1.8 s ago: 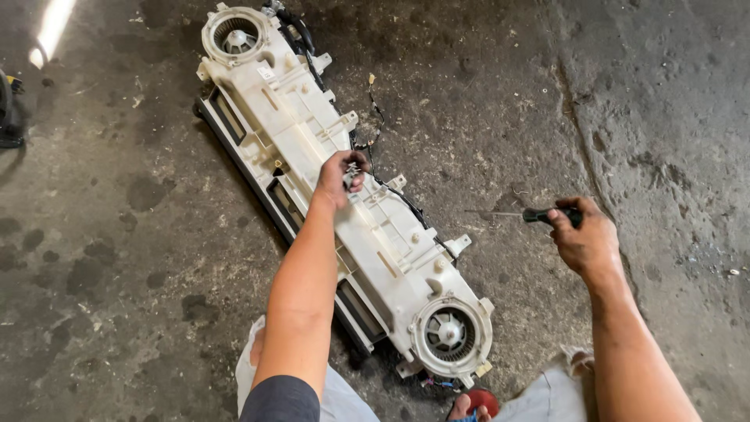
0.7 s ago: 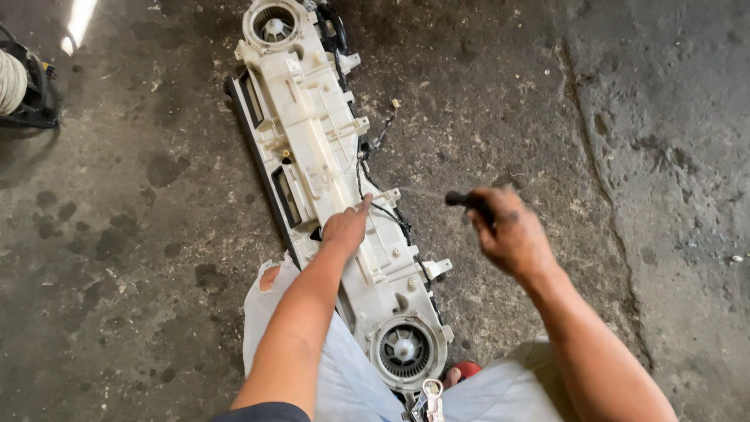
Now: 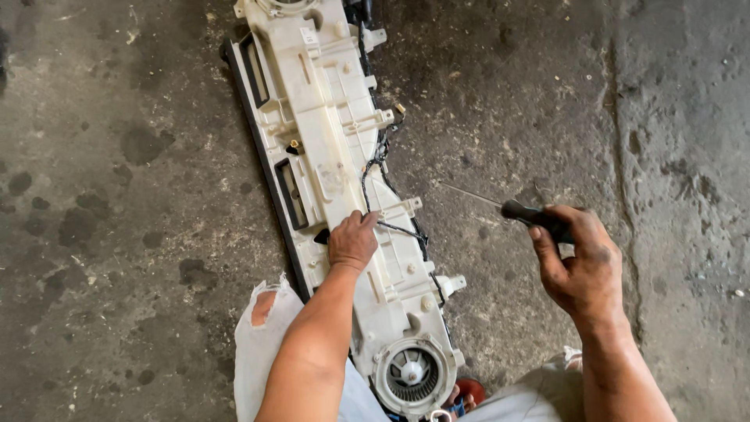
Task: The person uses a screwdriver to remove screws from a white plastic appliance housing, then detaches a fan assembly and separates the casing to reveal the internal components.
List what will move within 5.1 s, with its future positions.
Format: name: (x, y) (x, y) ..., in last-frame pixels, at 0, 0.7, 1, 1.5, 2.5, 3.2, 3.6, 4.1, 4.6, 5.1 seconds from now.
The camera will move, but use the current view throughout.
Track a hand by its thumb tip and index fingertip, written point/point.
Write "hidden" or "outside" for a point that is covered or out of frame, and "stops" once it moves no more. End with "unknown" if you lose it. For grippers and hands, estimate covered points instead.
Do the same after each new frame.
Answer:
white plastic blower housing with two fans: (335, 178) (330, 177) (330, 177) (370, 174) (452, 165) (535, 208) (591, 225) (586, 232) stops
black-handled screwdriver: (511, 210) (455, 232) (486, 260) (539, 309) hidden hidden hidden (561, 325) hidden hidden
bunch of screws and metal bracket: hidden hidden hidden hidden hidden (229, 297) (299, 269) hidden hidden hidden
left hand: (368, 228)/(376, 217) (343, 209)/(348, 192) (283, 240)/(282, 238) (334, 248)/(338, 253) (270, 238)/(262, 237) (221, 267)/(224, 267) (305, 226)/(315, 232) (373, 232)/(367, 229) (380, 268)/(377, 265) (349, 213)/(347, 216)
right hand: (538, 230)/(553, 208) (465, 244)/(450, 234) (455, 330)/(459, 321) (493, 312)/(491, 298) (359, 187)/(366, 187) (497, 266)/(484, 246) (573, 278)/(580, 283) (513, 279)/(530, 266) (506, 292)/(544, 269) (532, 296)/(550, 270)

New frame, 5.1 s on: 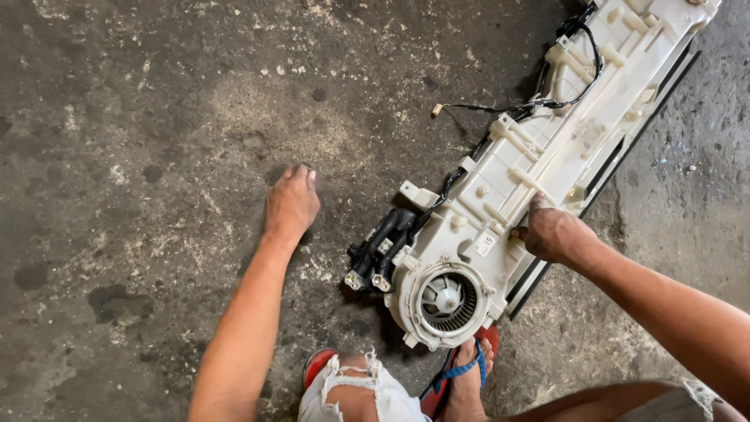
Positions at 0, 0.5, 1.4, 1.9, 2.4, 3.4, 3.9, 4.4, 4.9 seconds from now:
black-handled screwdriver: hidden hidden (549, 180) (524, 194) (497, 191) (469, 190) (494, 193) (481, 198) (474, 195)
bunch of screws and metal bracket: hidden (273, 177) (257, 176) stops
left hand: (310, 178)/(308, 183) (264, 172)/(260, 163) (460, 203)/(468, 181) (444, 213)/(448, 204) (439, 209)/(441, 201) (426, 224)/(435, 206) (427, 217)/(431, 209) (433, 220)/(448, 201) (437, 214)/(447, 203)
right hand: (535, 222)/(547, 190) (550, 227)/(546, 210) (560, 160)/(554, 141) (524, 180)/(516, 161) (487, 188)/(479, 174) (481, 218)/(488, 204) (498, 233)/(463, 191) (474, 216)/(493, 182) (473, 213)/(480, 192)

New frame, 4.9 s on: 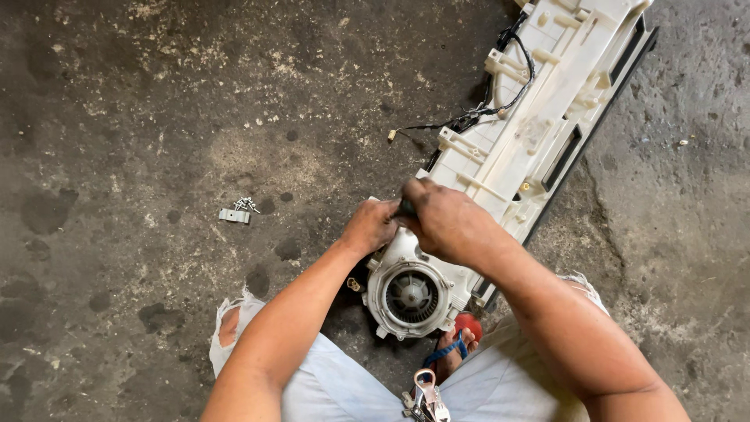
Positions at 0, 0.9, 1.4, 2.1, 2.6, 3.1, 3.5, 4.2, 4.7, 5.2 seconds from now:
right hand: (404, 220)/(415, 202) (400, 232)/(391, 186) (407, 216)/(405, 194) (403, 206)/(397, 180) (405, 209)/(397, 181) (404, 206)/(412, 187) (420, 236)/(390, 221) (401, 216)/(389, 185) (397, 222)/(400, 171) (427, 212)/(402, 186)

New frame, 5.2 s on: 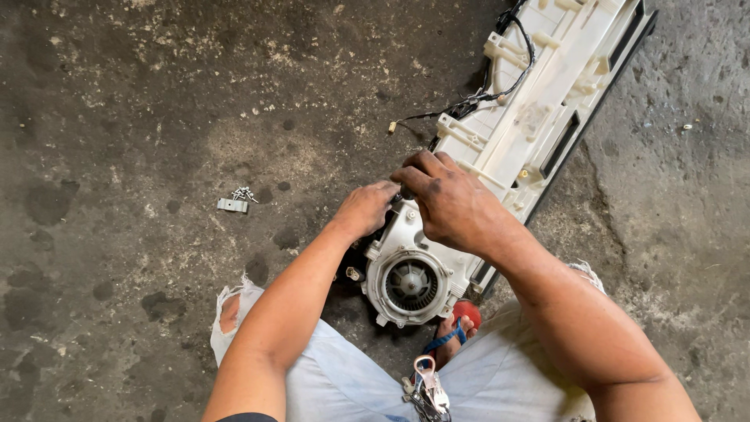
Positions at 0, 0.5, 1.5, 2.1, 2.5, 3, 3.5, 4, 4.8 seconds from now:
white plastic blower housing with two fans: (527, 123) (521, 120) (507, 135) (508, 134) (509, 135) (522, 133) (530, 125) stops
black-handled screwdriver: (404, 191) (459, 186) (502, 125) (498, 114) (467, 106) (464, 98) (458, 94) (467, 87) (472, 83)
left hand: (385, 205)/(398, 188) (412, 209)/(422, 170) (414, 178)/(411, 165) (411, 177)/(405, 166) (416, 163)/(411, 151) (459, 111)/(462, 104) (451, 112)/(449, 90) (457, 113)/(455, 99) (463, 112)/(461, 101)
right hand: (421, 200)/(396, 175) (497, 201)/(478, 157) (523, 129)/(535, 108) (511, 110)/(525, 89) (474, 97)/(461, 97) (471, 111)/(470, 78) (461, 97)/(472, 77) (469, 98)/(471, 66) (465, 94)/(476, 61)

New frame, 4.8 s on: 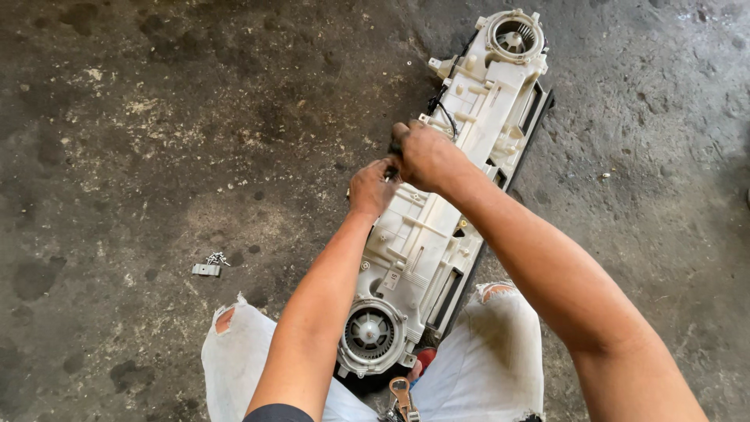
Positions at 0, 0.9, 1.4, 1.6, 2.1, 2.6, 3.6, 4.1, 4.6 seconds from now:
white plastic blower housing with two fans: (445, 188) (446, 186) (446, 186) (446, 186) (446, 186) (444, 184) (412, 176) (412, 175) (404, 177)
black-handled screwdriver: (395, 155) (406, 173) (457, 167) (443, 168) (407, 173) (375, 175) (274, 230) (266, 222) (268, 224)
few small silver screws: hidden hidden (363, 191) (309, 187) (222, 262) (208, 252) stops
left hand: (401, 176)/(399, 168) (390, 189)/(385, 188) (366, 172)/(376, 178) (306, 177)/(311, 177) (214, 248)/(217, 240) (366, 335)/(329, 311) (305, 226)/(304, 228) (309, 213)/(306, 227) (302, 213)/(301, 248)
right hand: (390, 163)/(397, 139) (418, 173)/(409, 162) (476, 170)/(487, 158) (460, 169)/(468, 159) (395, 177)/(401, 165) (380, 175)/(384, 164) (281, 235)/(283, 225) (268, 218)/(267, 207) (272, 223)/(274, 212)

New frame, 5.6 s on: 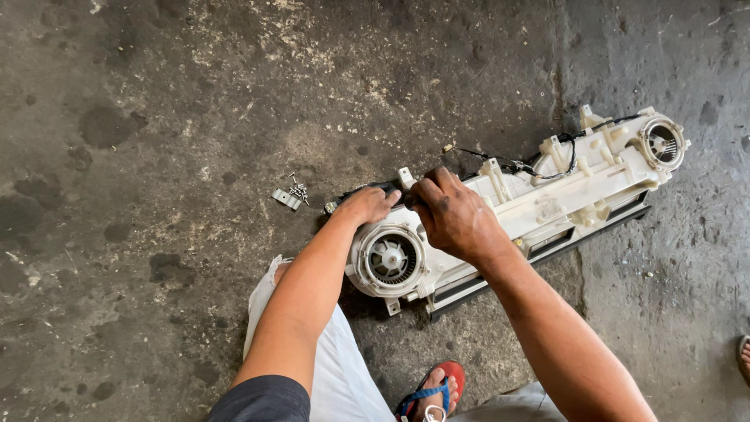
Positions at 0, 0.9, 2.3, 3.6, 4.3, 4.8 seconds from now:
left hand: (399, 191)/(377, 215) (395, 191)/(379, 202) (398, 185)/(376, 213) (402, 183)/(380, 205) (402, 180)/(384, 196) (403, 179)/(387, 193)
right hand: (415, 204)/(419, 191) (408, 205)/(400, 194) (415, 218)/(403, 195) (424, 216)/(424, 184) (421, 203)/(419, 182) (417, 214)/(416, 180)

